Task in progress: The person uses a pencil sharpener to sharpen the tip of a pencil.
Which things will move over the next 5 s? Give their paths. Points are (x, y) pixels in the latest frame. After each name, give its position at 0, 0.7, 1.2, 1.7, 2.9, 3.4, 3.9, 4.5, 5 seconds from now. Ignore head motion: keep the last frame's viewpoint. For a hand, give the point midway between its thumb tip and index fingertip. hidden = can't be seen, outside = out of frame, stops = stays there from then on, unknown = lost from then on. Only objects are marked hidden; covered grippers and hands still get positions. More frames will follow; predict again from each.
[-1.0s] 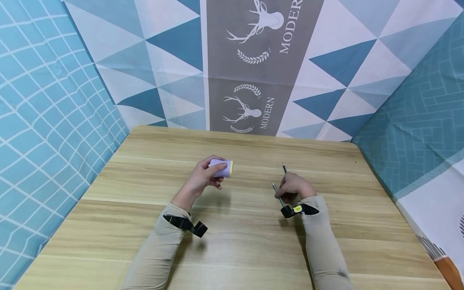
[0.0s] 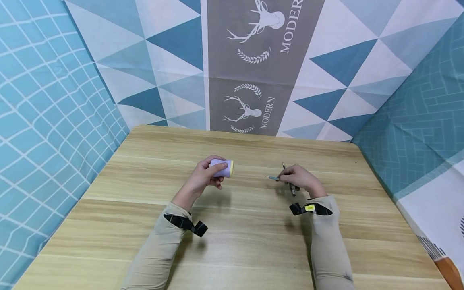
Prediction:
purple pencil sharpener with yellow cap: (222, 168) (223, 169) (226, 170) (227, 172) stops
teal green pencil: (281, 180) (276, 172) (269, 171) (258, 175) (251, 177) (250, 176) stops
left hand: (222, 164) (223, 165) (226, 167) (228, 168) (231, 170) stops
right hand: (276, 179) (271, 171) (263, 173) (251, 176) (242, 178) stops

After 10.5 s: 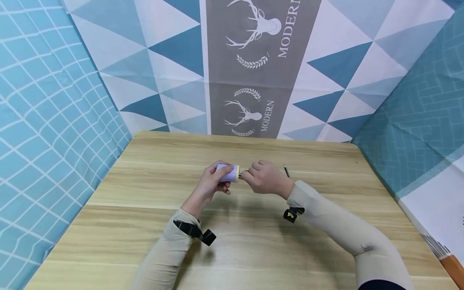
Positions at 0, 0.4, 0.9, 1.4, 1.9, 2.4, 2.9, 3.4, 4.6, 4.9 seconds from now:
teal green pencil: (244, 176) (244, 174) (251, 177) (249, 175) (247, 176) (252, 178) (253, 177) (249, 176) (251, 178) (247, 175)

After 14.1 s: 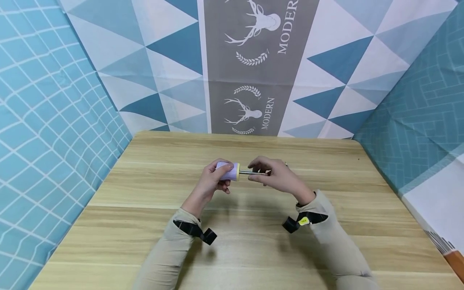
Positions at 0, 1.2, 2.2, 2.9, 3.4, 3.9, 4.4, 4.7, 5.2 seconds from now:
teal green pencil: (252, 173) (250, 173) (251, 173) (252, 175) (256, 173) (268, 166) (286, 162) (293, 161) (301, 161)
right hand: (245, 174) (250, 172) (249, 175) (255, 177) (262, 176) (269, 174) (284, 167) (291, 165) (299, 165)

